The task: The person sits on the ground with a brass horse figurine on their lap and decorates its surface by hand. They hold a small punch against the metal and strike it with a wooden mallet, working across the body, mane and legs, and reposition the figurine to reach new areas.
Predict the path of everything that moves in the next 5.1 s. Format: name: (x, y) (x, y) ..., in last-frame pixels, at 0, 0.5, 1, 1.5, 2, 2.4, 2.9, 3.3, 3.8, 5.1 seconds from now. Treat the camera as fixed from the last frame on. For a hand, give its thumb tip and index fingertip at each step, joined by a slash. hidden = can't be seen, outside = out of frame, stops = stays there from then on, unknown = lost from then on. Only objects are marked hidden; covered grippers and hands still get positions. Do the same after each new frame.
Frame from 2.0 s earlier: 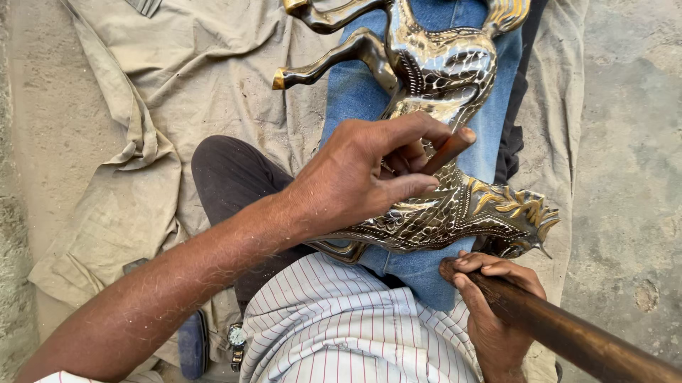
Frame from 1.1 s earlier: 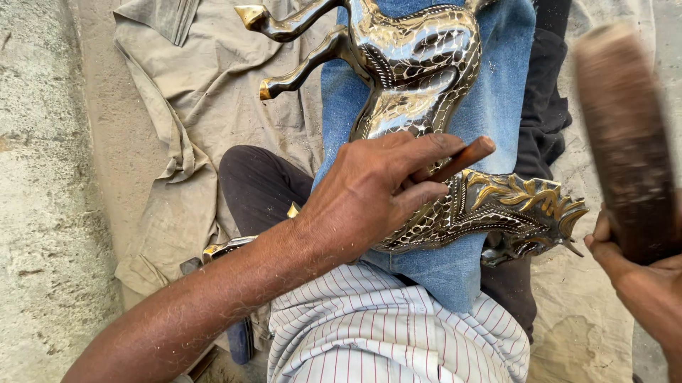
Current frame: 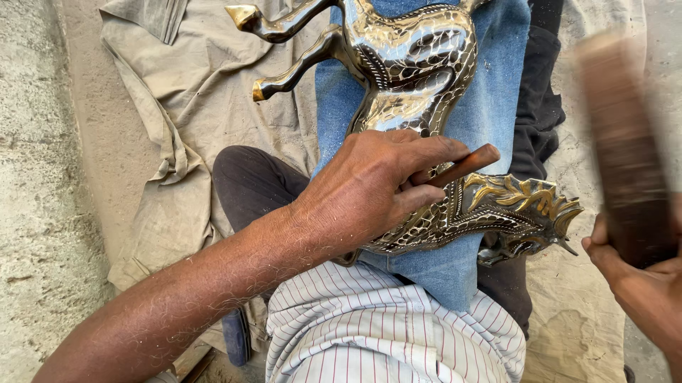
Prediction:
dark wooden mallet stick: (626, 154) (650, 219) (639, 214) (571, 225) (587, 236) (611, 244) (627, 306) (637, 190) (634, 168) (584, 215)
small brown engraving punch: (461, 168) (461, 171) (461, 176) (453, 182) (454, 186) (456, 190) (471, 181) (473, 167) (473, 170) (474, 180)
left hand: (442, 198)/(468, 149) (434, 203)/(465, 152) (432, 199)/(471, 155) (435, 201)/(461, 165) (428, 207)/(464, 169) (433, 204)/(464, 169) (454, 212)/(488, 165) (456, 198)/(484, 146) (450, 202)/(481, 150) (448, 209)/(481, 163)
right hand: (599, 243)/(606, 230) (592, 249)/(602, 244) (564, 265)/(579, 256) (562, 275)/(582, 266) (567, 283)/(586, 266) (556, 285)/(570, 274) (556, 295)/(584, 293) (590, 271)/(611, 264) (607, 251)/(617, 239) (563, 280)/(582, 265)

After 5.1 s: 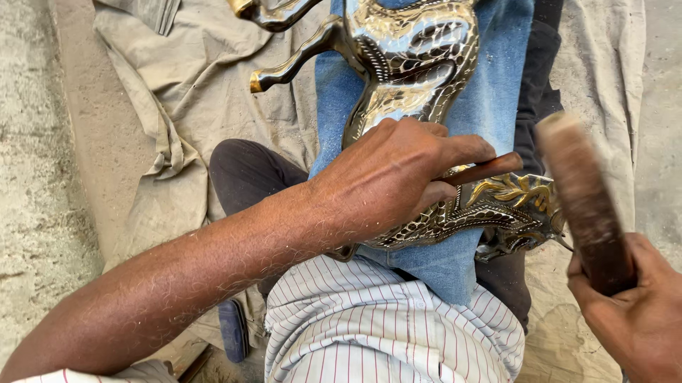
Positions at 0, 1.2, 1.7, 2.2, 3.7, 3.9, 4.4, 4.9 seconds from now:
dark wooden mallet stick: (587, 207) (615, 229) (637, 261) (626, 291) outside outside (599, 91) (661, 282)
small brown engraving punch: (481, 170) (478, 182) (481, 185) (486, 182) (417, 160) (411, 161) (410, 160) (488, 183)
left hand: (454, 200)/(489, 153) (458, 198)/(477, 173) (438, 199)/(494, 171) (467, 196)/(487, 175) (428, 190)/(412, 142) (425, 191)/(412, 142) (424, 191)/(408, 146) (464, 217)/(497, 164)
right hand: (565, 273)/(585, 258) (561, 283)/(575, 275) (562, 284)/(580, 275) (556, 283)/(578, 282) (657, 161)/(673, 181) (657, 123)/(680, 129) (677, 117)/outside (621, 285)/(646, 253)

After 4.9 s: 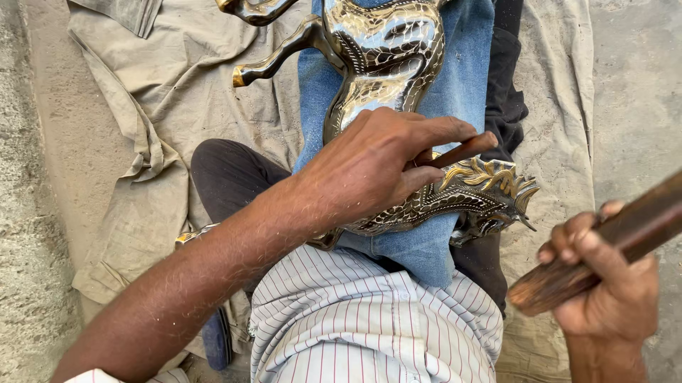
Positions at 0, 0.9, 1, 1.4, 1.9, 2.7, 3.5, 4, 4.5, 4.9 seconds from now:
dark wooden mallet stick: (613, 239) (558, 204) (623, 213) (575, 206) (602, 231) (549, 235) (554, 241) (546, 245) (586, 288) (522, 248)
small brown engraving punch: (461, 152) (462, 158) (464, 157) (461, 159) (464, 161) (462, 170) (460, 174) (460, 176) stops
left hand: (442, 185)/(468, 134) (457, 179)/(477, 146) (458, 176)/(472, 146) (429, 178)/(473, 138) (445, 183)/(484, 140) (434, 182)/(468, 163) (426, 185)/(467, 164) (427, 180)/(457, 166) (435, 190)/(477, 170) (437, 185)/(475, 175)
right hand: (580, 244)/(600, 217) (537, 262)/(557, 247) (540, 254)/(558, 245) (524, 254)/(543, 247) (521, 258)/(537, 259) (496, 274)/(512, 272) (500, 274)/(516, 269) (498, 281)/(515, 275) (504, 272)/(513, 273) (488, 283)/(503, 280)

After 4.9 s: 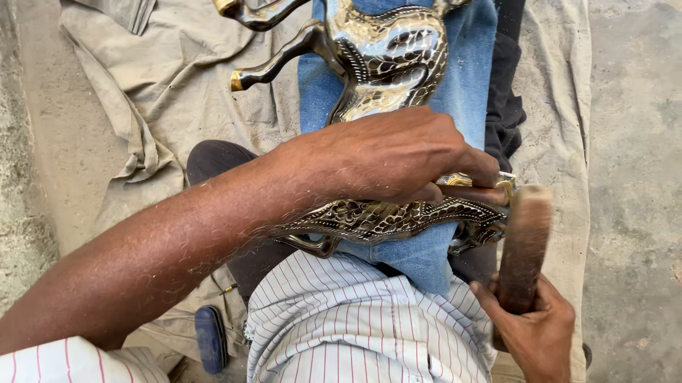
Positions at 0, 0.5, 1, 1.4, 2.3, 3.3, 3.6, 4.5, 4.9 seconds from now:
dark wooden mallet stick: (522, 257) (598, 271) (607, 256) (614, 260) (591, 246) (538, 209) (587, 277) (590, 258) (607, 159)
small brown engraving punch: (471, 194) (475, 166) (478, 170) (475, 169) (436, 176) (439, 175) (430, 176) (382, 151) (391, 160)
left hand: (443, 200)/(481, 191) (463, 174)/(483, 158) (458, 172)/(485, 156) (475, 173)/(473, 170) (422, 198)/(431, 167) (420, 182)/(445, 166) (404, 193)/(439, 160) (380, 191)/(389, 132) (384, 197)/(396, 145)
right hand: (488, 292)/(502, 289) (528, 278)/(562, 256) (555, 258)/(575, 247) (550, 262)/(569, 247) (511, 285)/(538, 269) (526, 256)/(542, 242) (532, 262)/(572, 260) (541, 267)/(582, 241) (551, 237)/(564, 217)

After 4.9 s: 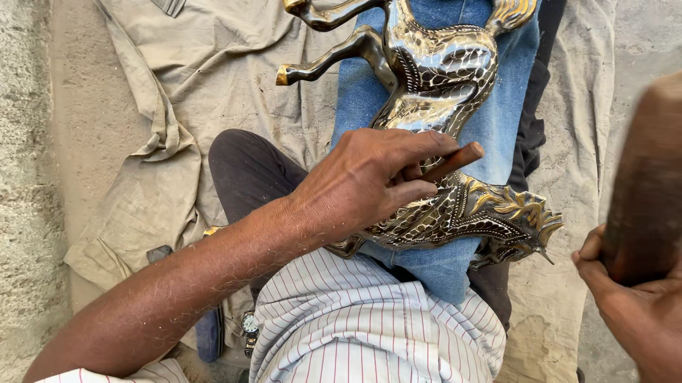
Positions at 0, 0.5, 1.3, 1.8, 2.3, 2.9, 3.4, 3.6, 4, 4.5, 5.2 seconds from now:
dark wooden mallet stick: (648, 186) (641, 214) (597, 202) (619, 213) (614, 259) (549, 242) (614, 276) (600, 309) (568, 257) (593, 306) (563, 268)
small brown engraving punch: (451, 163) (449, 165) (443, 173) (442, 175) (437, 176) (435, 186) (433, 188) (434, 189) (427, 191) (439, 189) (441, 193)
engraved brass horse figurine: (421, 123) (421, 123) (421, 123) (421, 123) (421, 123) (421, 123) (421, 123) (421, 123) (421, 123) (421, 123) (411, 134)
left hand: (437, 198)/(458, 148) (430, 196)/(453, 147) (413, 198)/(448, 159) (421, 200)/(452, 162) (418, 203)/(456, 161) (409, 205)/(453, 175) (406, 211)/(454, 175) (406, 209)/(452, 176) (402, 212)/(454, 177) (420, 211)/(465, 178) (423, 210)/(466, 188)
right hand: (581, 256)/(599, 238) (576, 250)/(585, 238) (562, 260)/(576, 245) (549, 254)/(563, 253) (541, 265)/(562, 266) (537, 278)/(557, 268) (542, 274)/(564, 274) (550, 270)/(575, 268) (554, 275)/(575, 273) (539, 291)/(566, 288) (513, 308)/(533, 301)

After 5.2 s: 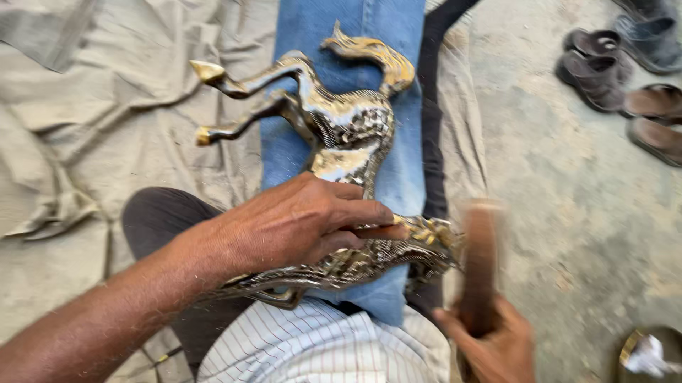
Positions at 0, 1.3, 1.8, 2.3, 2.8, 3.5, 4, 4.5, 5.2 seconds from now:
dark wooden mallet stick: (480, 271) (528, 264) (531, 189) (542, 175) (525, 190) (510, 179) (548, 184) (554, 251) (543, 236)
small brown engraving punch: (378, 232) (416, 97) (417, 97) (420, 103) (421, 103) (425, 108) (428, 113) (431, 116) (432, 117)
left hand: (366, 249)/(397, 225) (410, 126)/(426, 76) (407, 127)/(427, 77) (405, 128)/(423, 80) (409, 123)/(427, 81) (411, 123)/(434, 88) (407, 133)/(438, 93) (408, 134)/(441, 94) (419, 123)/(454, 106)
right hand: (451, 315)/(465, 305) (485, 259)/(514, 233) (505, 274)/(517, 259) (514, 249)/(536, 211) (515, 254)/(533, 223) (496, 241)/(518, 225) (489, 265)/(511, 253) (491, 255)/(511, 258) (475, 256)/(498, 249)

